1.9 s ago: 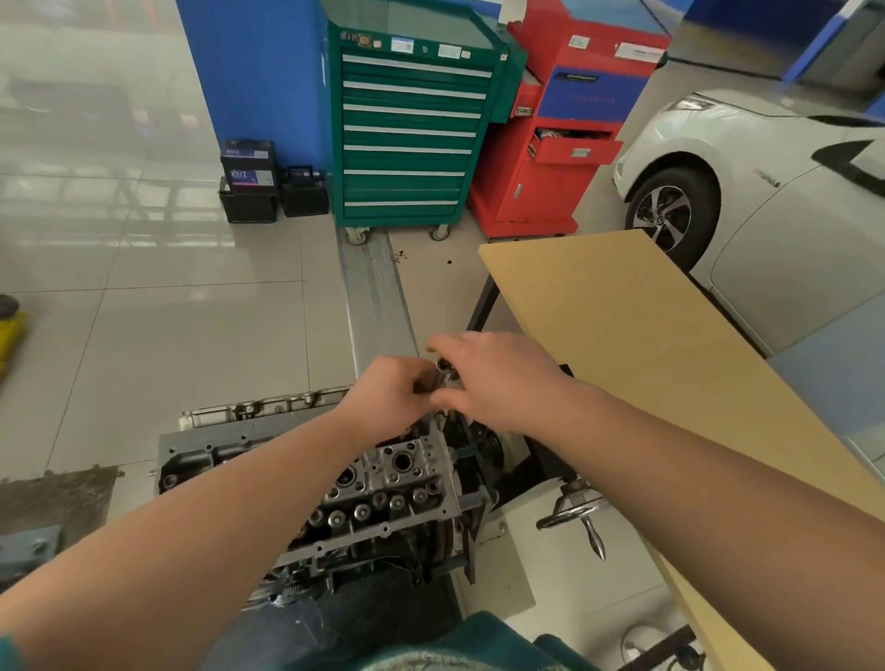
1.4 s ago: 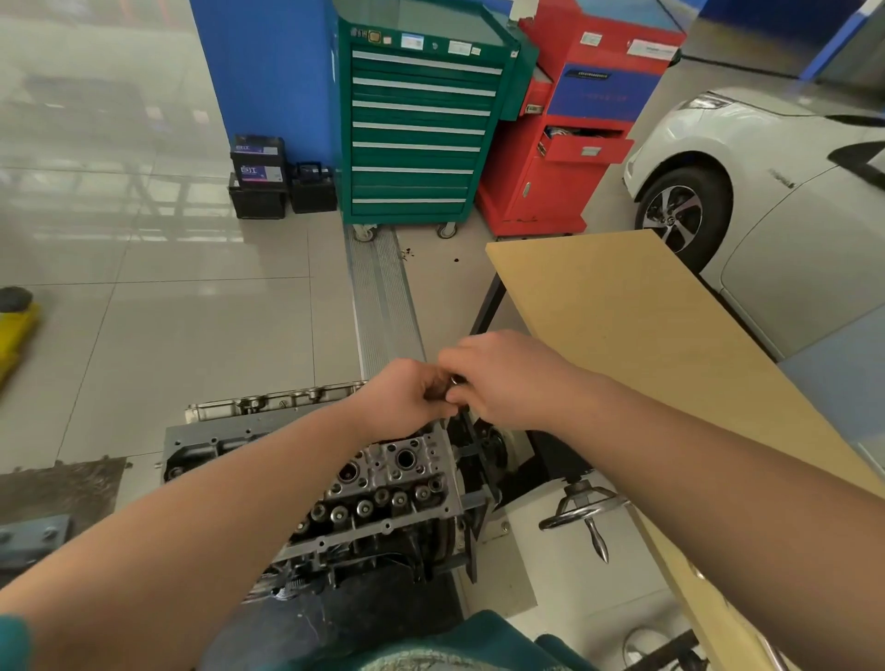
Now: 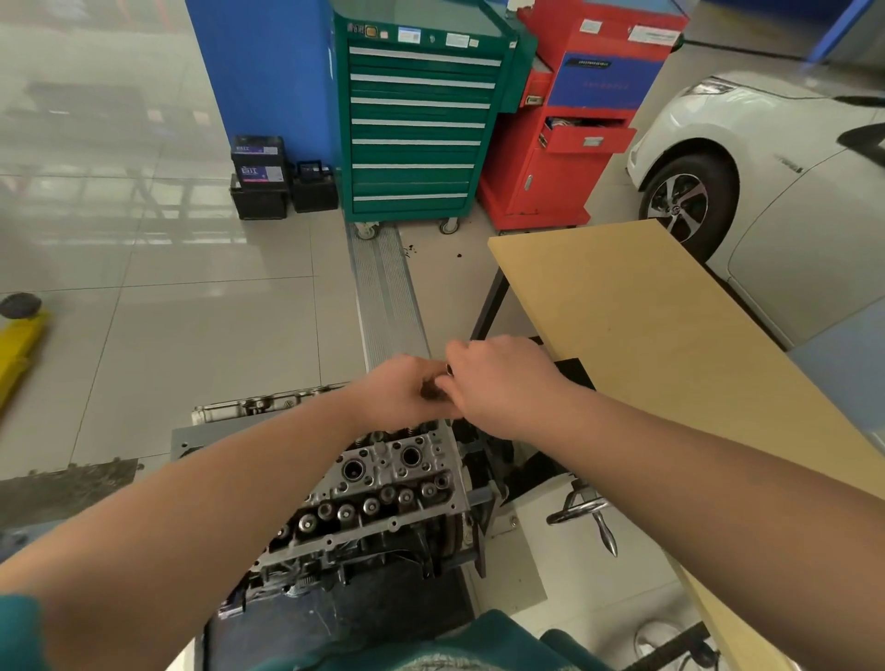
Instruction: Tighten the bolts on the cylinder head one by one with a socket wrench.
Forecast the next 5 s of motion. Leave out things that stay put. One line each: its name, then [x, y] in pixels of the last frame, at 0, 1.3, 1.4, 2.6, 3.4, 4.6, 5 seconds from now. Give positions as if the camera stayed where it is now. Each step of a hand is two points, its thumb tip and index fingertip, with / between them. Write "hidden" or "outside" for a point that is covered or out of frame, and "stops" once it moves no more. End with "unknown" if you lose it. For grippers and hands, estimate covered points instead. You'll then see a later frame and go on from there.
metal socket wrench extension bar: [445, 378] [478, 407] [477, 439] [468, 447] stops
left hand: [459, 412]/[451, 403] [189, 504]/[211, 540] [184, 509]/[202, 540] [184, 508]/[205, 532] [192, 519]/[204, 536] [184, 515]/[199, 544] [180, 518]/[194, 546]
right hand: [440, 375]/[460, 369] [465, 411]/[461, 409] [457, 442]/[458, 446] [436, 455]/[442, 437] [436, 456]/[439, 445] stops

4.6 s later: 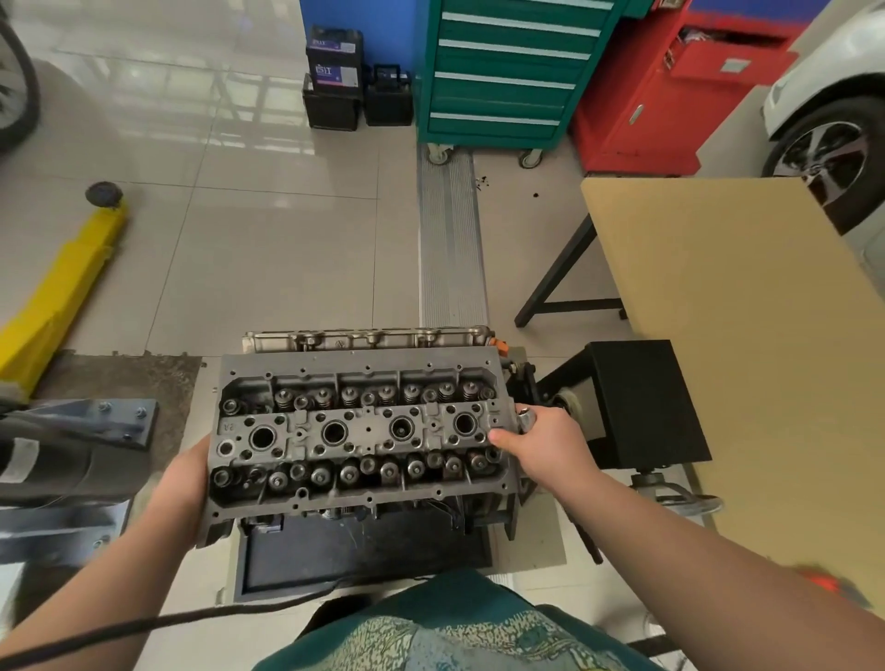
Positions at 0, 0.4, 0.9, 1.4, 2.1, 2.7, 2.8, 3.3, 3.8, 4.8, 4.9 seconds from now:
metal socket wrench extension bar: [524, 419] [527, 425] [620, 354] [538, 338] [529, 343] [533, 343] [532, 348] [530, 356] [518, 362] [530, 359] [515, 357]
left hand: [231, 437]/[244, 467] [227, 439]/[239, 467] [323, 336]/[327, 313] [507, 377]/[516, 369] [523, 382]/[532, 343] [547, 379]/[540, 381] [539, 376]/[521, 374] [529, 380]/[525, 376] [525, 378]/[517, 382] [524, 375]/[534, 362] [538, 385]/[532, 378]
right hand: [490, 429]/[495, 416] [490, 431]/[493, 417] [598, 292]/[581, 332] [522, 293]/[526, 329] [525, 327]/[544, 313] [520, 327]/[562, 326] [521, 354]/[537, 332] [534, 371]/[539, 348] [521, 358]/[534, 346] [531, 349]/[544, 334] [528, 339]/[548, 336]

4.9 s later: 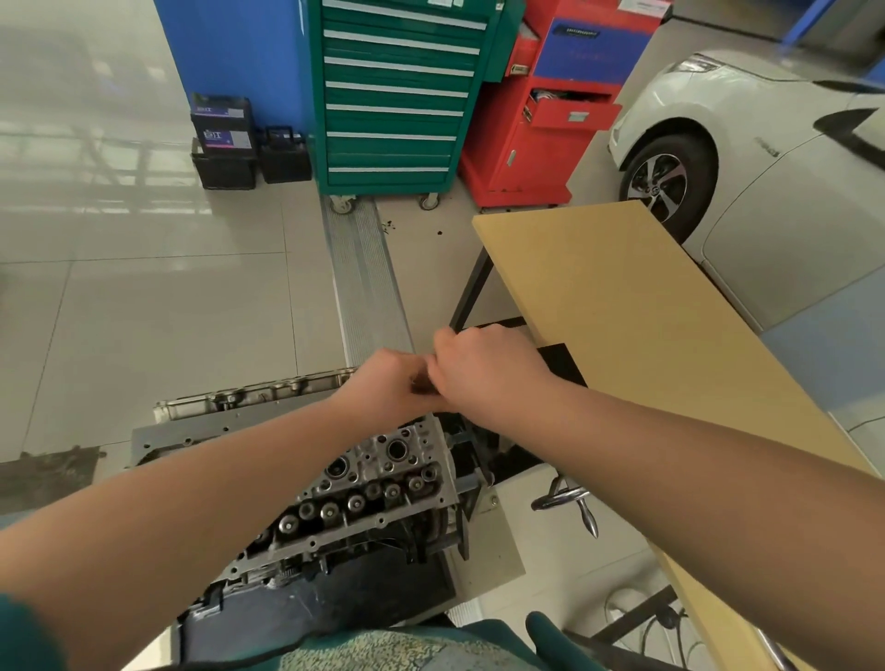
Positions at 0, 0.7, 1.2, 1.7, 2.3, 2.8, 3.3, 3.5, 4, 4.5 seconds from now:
metal socket wrench extension bar: [427, 378] [436, 372] [442, 368] [441, 363] [440, 375] [437, 379] [430, 377] [427, 376] [435, 373] [436, 368]
left hand: [452, 399]/[445, 393] [437, 397]/[446, 408] [440, 401]/[438, 402] [440, 388]/[443, 394] [439, 395]/[440, 391] [443, 391]/[438, 385] [447, 385]/[455, 394] [434, 395]/[454, 402] [445, 395]/[447, 388] [447, 386]/[454, 385]
right hand: [435, 360]/[451, 354] [419, 360]/[453, 354] [421, 374]/[453, 358] [428, 367]/[440, 348] [447, 383]/[445, 369] [449, 379]/[441, 367] [426, 368]/[439, 359] [430, 361]/[446, 357] [436, 379]/[451, 368] [434, 370]/[418, 350]

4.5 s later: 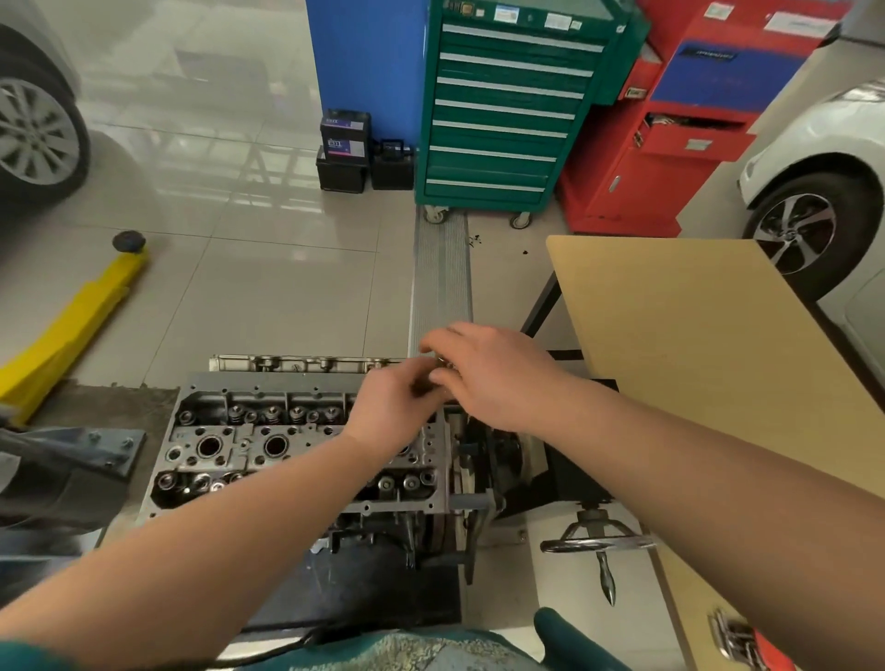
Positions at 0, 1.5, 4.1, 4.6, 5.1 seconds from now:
metal socket wrench extension bar: [437, 368] [434, 376] [440, 377] [443, 385] [442, 371]
right hand: [431, 368]/[423, 347] [437, 385]/[415, 349] [429, 384]/[428, 346] [442, 379]/[432, 352] [457, 371]/[425, 340]

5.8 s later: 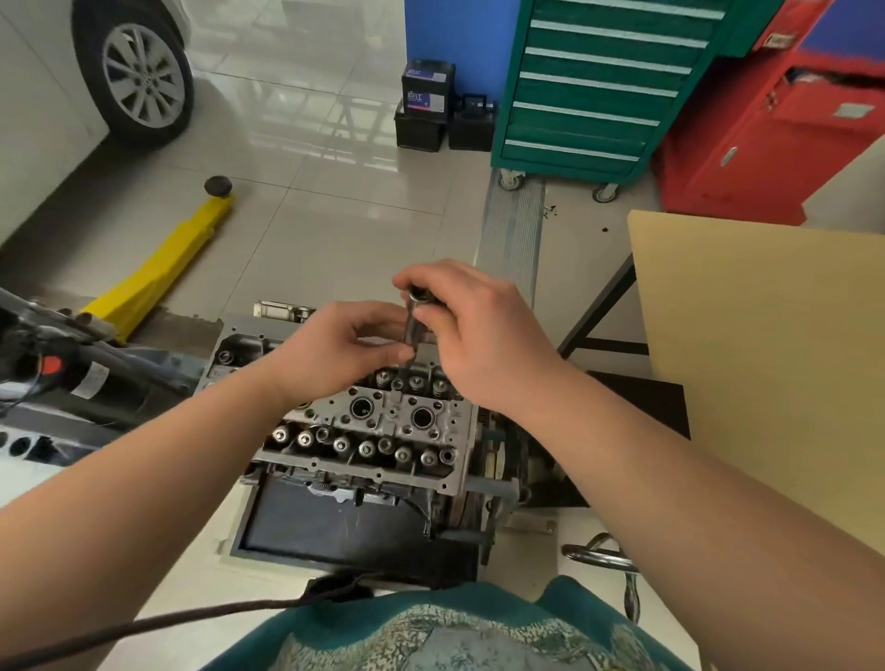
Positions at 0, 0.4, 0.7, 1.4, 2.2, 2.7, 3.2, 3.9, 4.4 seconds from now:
metal socket wrench extension bar: [412, 332] [394, 334] [395, 334] [386, 335] stops
left hand: [409, 353]/[423, 335] [393, 355]/[406, 336] [395, 363]/[403, 349] [396, 366]/[397, 364] [403, 364]/[401, 350] [398, 358]/[396, 346] [395, 361]/[401, 334] [397, 359]/[404, 342] [398, 369]/[419, 335]
right hand: [428, 306]/[405, 281] [405, 315]/[383, 290] [383, 330]/[394, 307] [362, 341]/[374, 323] [356, 323]/[387, 320] [330, 323]/[391, 312] [360, 328]/[378, 311] [363, 348]/[372, 315] [359, 319]/[407, 328]

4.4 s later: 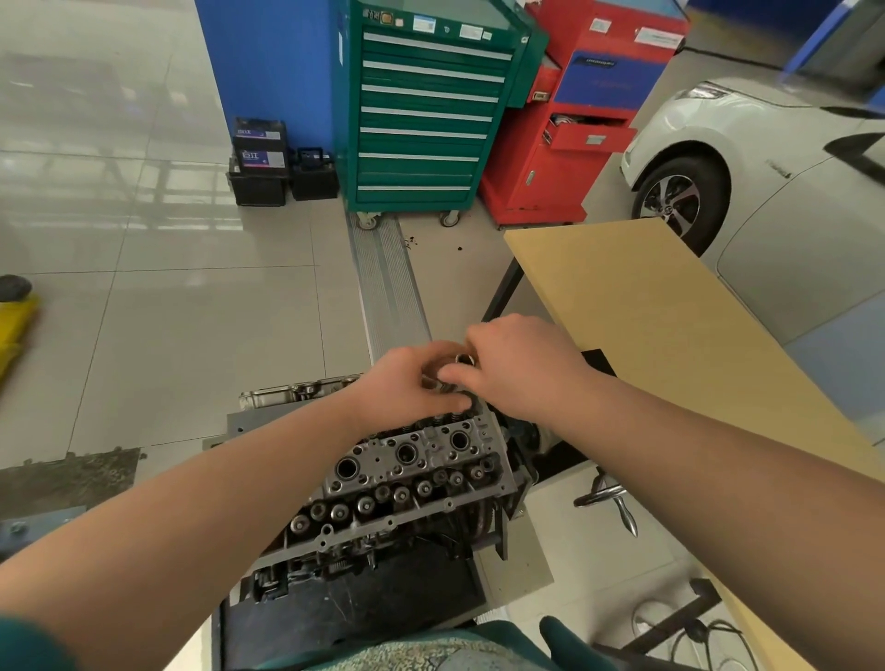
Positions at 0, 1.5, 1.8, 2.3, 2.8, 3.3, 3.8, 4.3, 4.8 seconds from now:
left hand: [465, 399]/[475, 364] [460, 399]/[467, 389] [462, 395]/[455, 390] [452, 396]/[452, 386] [455, 399]/[446, 390] [453, 396]/[453, 387] [457, 400]/[461, 374] [442, 392]/[445, 390] [387, 398]/[396, 386]
right hand: [442, 365]/[478, 360] [441, 382]/[453, 355] [429, 379]/[461, 359] [448, 376]/[458, 363] [421, 375]/[465, 356] [442, 375]/[458, 363] [435, 361]/[476, 354] [444, 363]/[447, 353] [454, 337]/[450, 317]

